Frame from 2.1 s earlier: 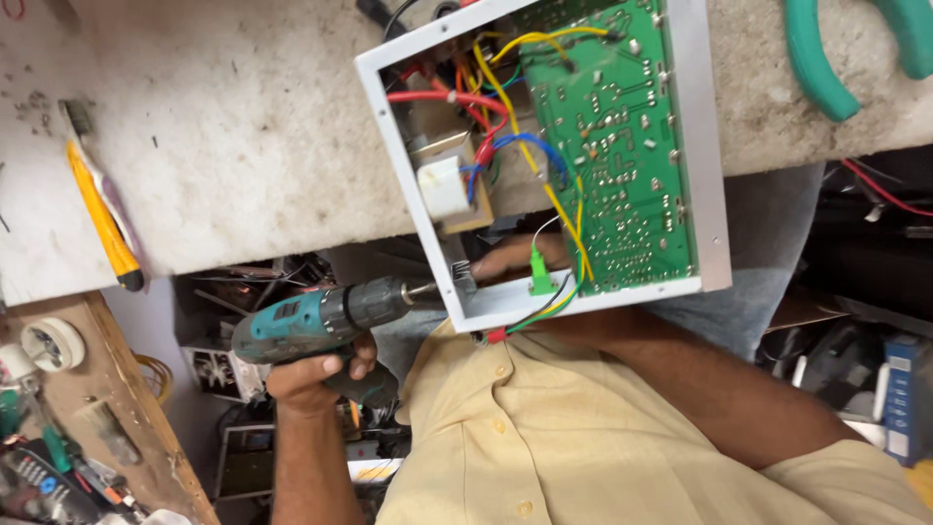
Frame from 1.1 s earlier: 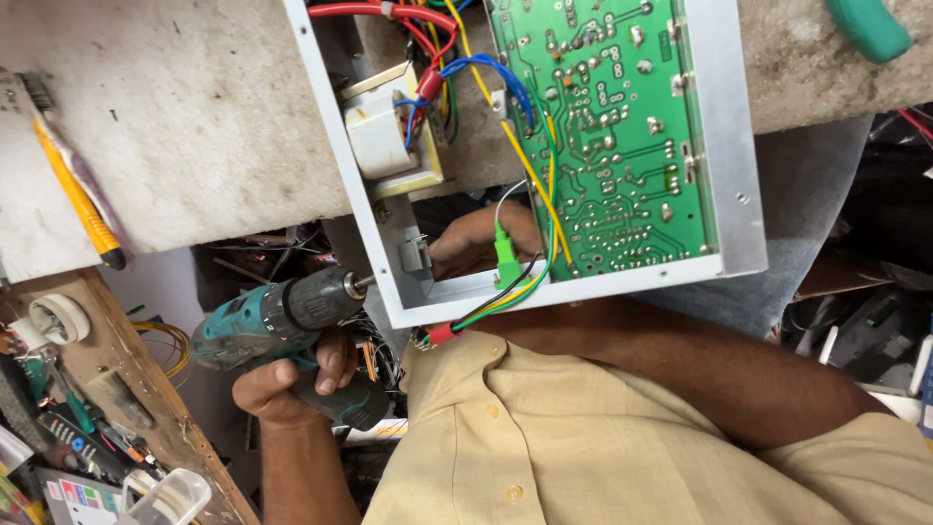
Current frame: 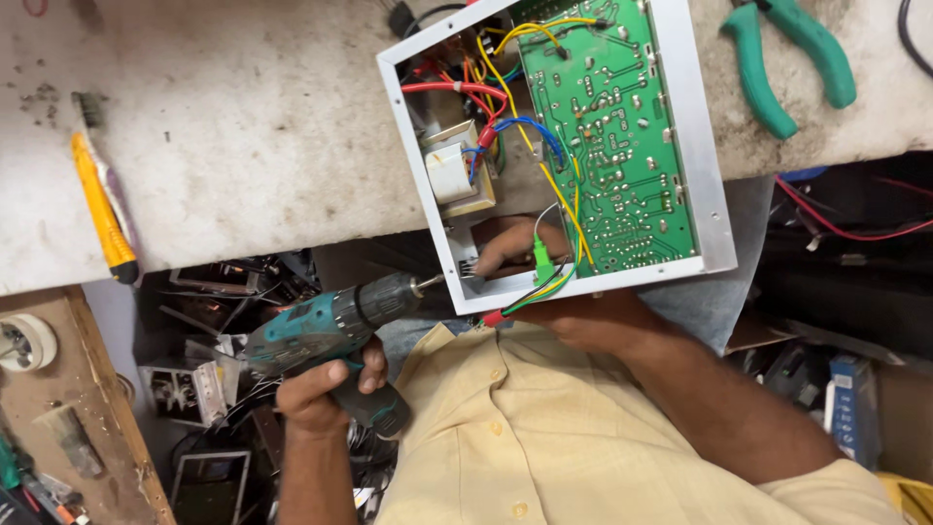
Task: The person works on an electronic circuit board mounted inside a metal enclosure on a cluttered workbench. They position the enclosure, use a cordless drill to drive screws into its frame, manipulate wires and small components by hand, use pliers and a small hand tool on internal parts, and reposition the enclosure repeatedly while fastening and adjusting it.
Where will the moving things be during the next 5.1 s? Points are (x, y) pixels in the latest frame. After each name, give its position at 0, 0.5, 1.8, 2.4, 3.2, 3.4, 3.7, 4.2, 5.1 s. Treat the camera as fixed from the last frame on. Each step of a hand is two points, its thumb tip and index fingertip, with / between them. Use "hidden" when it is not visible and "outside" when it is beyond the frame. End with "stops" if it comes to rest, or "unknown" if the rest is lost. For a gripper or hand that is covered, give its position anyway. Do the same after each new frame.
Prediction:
white metal enclosure with green circuit board: (551, 146) (464, 125) (198, 128) (170, 89) (326, 124) (317, 152) (326, 162) (311, 165) (286, 188)
teal and black cordless drill: (321, 330) (370, 297) (188, 259) (207, 165) (207, 165) (207, 165) (207, 165) (207, 165) hidden
green-handled needle-nose pliers: (773, 29) (773, 29) (773, 29) (773, 29) (630, 229) (468, 300) (442, 302) (426, 302) (411, 354)
left hand: (331, 370)/(359, 318) (352, 324)/(398, 280) (202, 309)/(43, 252) (353, 255)/(56, 202) (301, 308)/(172, 206) (304, 341)/(177, 237) (289, 343)/(122, 204) (276, 274)/(175, 231) (281, 300)/(12, 325)
right hand: (485, 317)/(484, 269) (415, 321)/(416, 269) (266, 244)/(291, 206) (443, 158)/(437, 143) (605, 288)/(578, 255) (482, 327)/(463, 272) (449, 322)/(429, 271) (414, 340)/(385, 320) (545, 387)/(454, 299)

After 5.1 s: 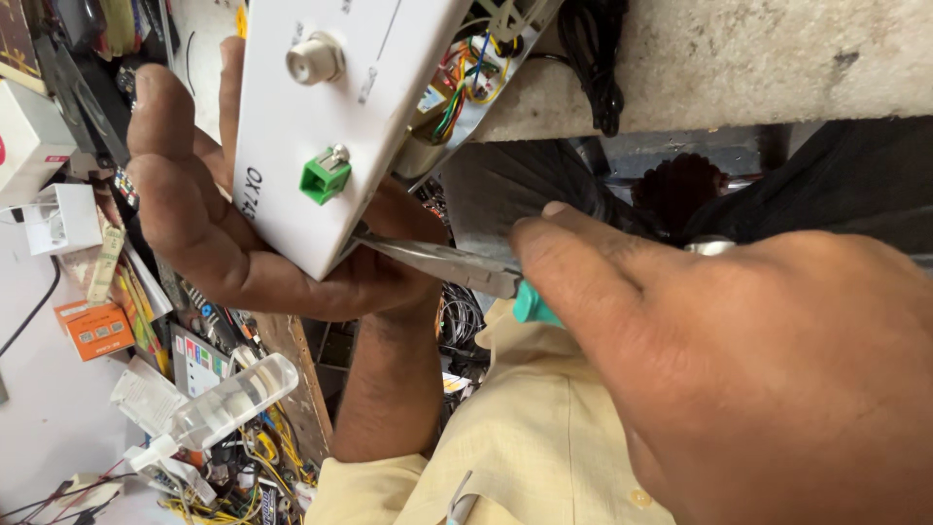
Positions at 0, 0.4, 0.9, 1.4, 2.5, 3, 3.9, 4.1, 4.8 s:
white metal enclosure with green circuit board: (379, 66) (369, 61) (376, 54) (376, 64) (380, 46) (379, 46) (383, 51) (383, 45) (355, 42)
green-handled needle-nose pliers: (503, 281) (476, 253) (438, 241) (423, 225) (422, 240) (405, 240) (421, 245) (421, 238) (404, 230)
left hand: (361, 198)/(135, 183) (362, 187)/(132, 149) (356, 192)/(111, 129) (358, 206)/(115, 138) (346, 202)/(117, 158) (348, 204)/(103, 148) (350, 277)/(196, 92) (366, 263)/(246, 132) (349, 246)/(282, 158)
right hand: (657, 357)/(566, 229) (657, 361)/(613, 260) (619, 342)/(578, 255) (625, 305)/(576, 199) (593, 339)/(561, 238) (546, 323)/(547, 264) (550, 295)/(536, 244) (557, 288)/(542, 238) (548, 292)/(522, 215)

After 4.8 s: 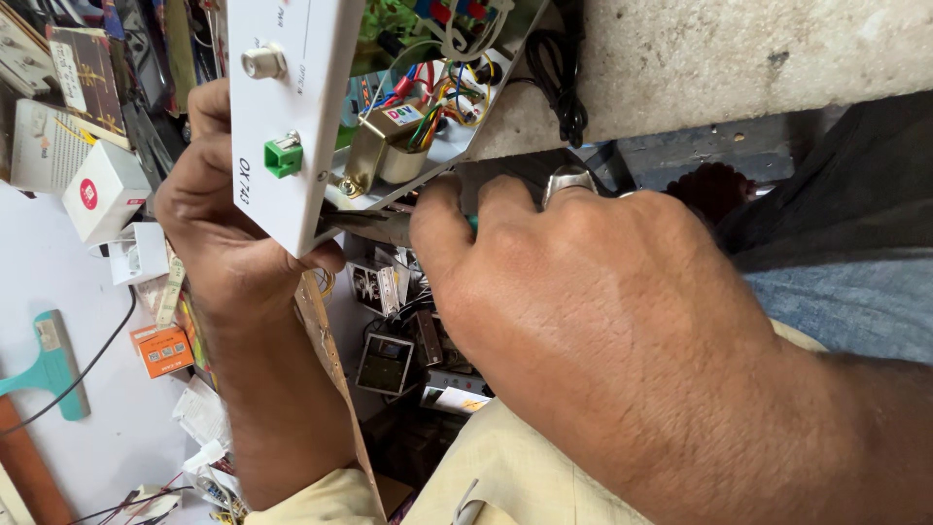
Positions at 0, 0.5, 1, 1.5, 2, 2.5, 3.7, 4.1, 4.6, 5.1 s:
white metal enclosure with green circuit board: (350, 80) (354, 91) (343, 85) (355, 87) (362, 89) (358, 73) (371, 92) (374, 86) (491, 137) (592, 161)
green-handled needle-nose pliers: (394, 229) (400, 232) (420, 238) (499, 227) (494, 264) (458, 265) (412, 235) (423, 236) (556, 271) (579, 275)
left hand: (351, 246)/(296, 176) (312, 213)/(295, 164) (301, 199)/(298, 165) (313, 215)/(321, 178) (303, 219)/(301, 182) (299, 191)/(291, 164) (310, 205)/(304, 177) (313, 194)/(305, 175) (387, 293)/(378, 246) (506, 331)/(521, 314)
right hand: (525, 280)/(496, 212) (536, 283)/(508, 226) (541, 301)/(532, 253) (615, 297)/(553, 194) (617, 333)/(550, 228) (576, 321)/(522, 219) (539, 284)/(520, 232) (539, 274)/(521, 229) (592, 278)/(523, 205) (601, 246)/(604, 212)

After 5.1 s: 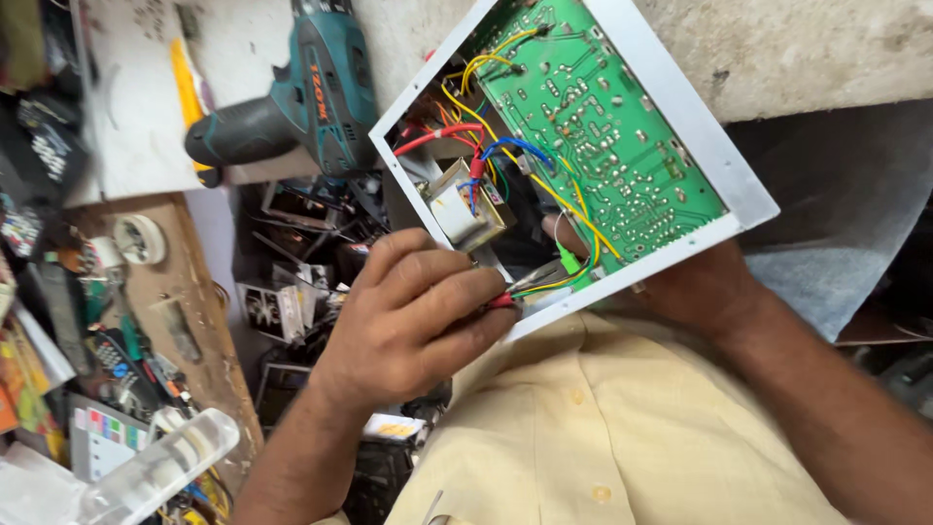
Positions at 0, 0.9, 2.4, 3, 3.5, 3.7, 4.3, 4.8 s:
white metal enclosure with green circuit board: (561, 160) (546, 180) (553, 185) (547, 185) (544, 186) stops
left hand: (485, 331)/(505, 311) (487, 302)/(488, 296) (475, 315)/(474, 287) (466, 316)/(465, 295) (461, 314)/(463, 293) (462, 312)/(460, 293) (459, 307)/(458, 291) (453, 306)/(456, 287)

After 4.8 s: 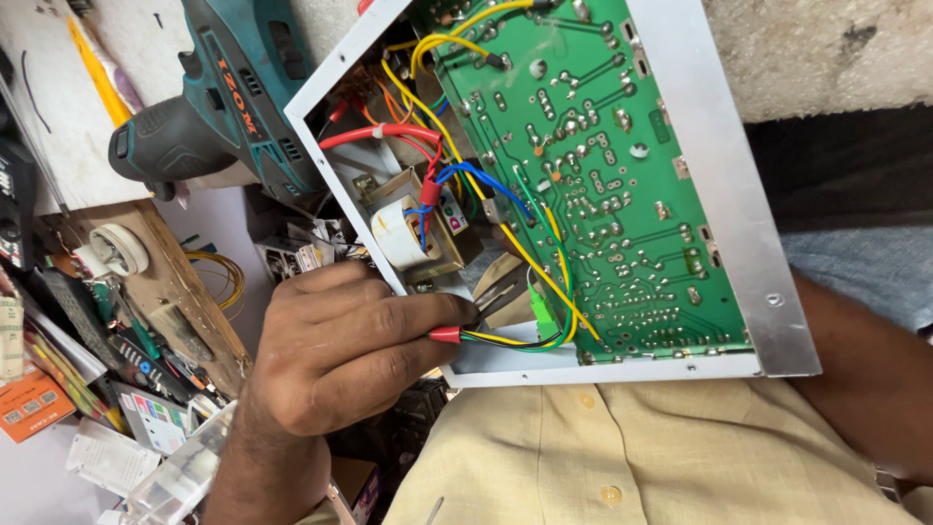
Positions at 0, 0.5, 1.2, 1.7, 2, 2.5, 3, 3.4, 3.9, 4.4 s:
white metal enclosure with green circuit board: (542, 193) (587, 91) outside (587, 53) (572, 71) (548, 88) (530, 111) (523, 132) (534, 133) (542, 137)
green-handled needle-nose pliers: hidden hidden (573, 186) (560, 207) (548, 213) (538, 192) (522, 237) (517, 245) (515, 247) (515, 255)
left hand: (439, 357)/(440, 337) (448, 310)/(451, 285) (475, 370)/(338, 270) (488, 354)/(378, 233) (478, 331)/(464, 201) (476, 328)/(463, 217) (476, 326)/(466, 234) (479, 332)/(465, 227) (475, 340)/(464, 234) (473, 340)/(464, 239)

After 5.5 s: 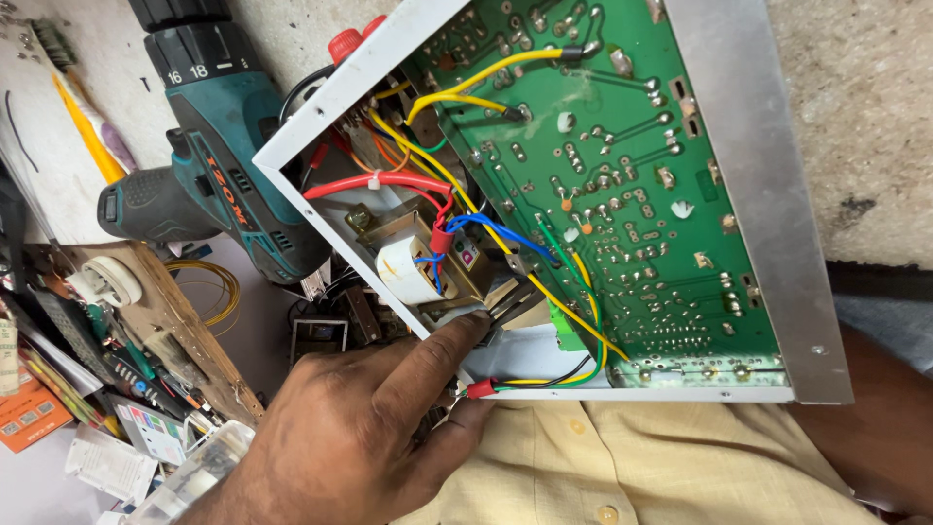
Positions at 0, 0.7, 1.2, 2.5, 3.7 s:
white metal enclosure with green circuit board: (554, 201) (607, 113) outside outside outside
teal and black cordless drill: (233, 182) (233, 182) hidden (389, 288) (351, 286)
green-handled needle-nose pliers: (513, 302) (571, 233) hidden hidden hidden
left hand: (466, 420)/(465, 321) (515, 382)/(451, 329) unknown
right hand: (594, 246)/(602, 225) (574, 213)/(591, 191) (579, 155)/(584, 144) (566, 188)/(552, 201) (569, 177)/(579, 152)

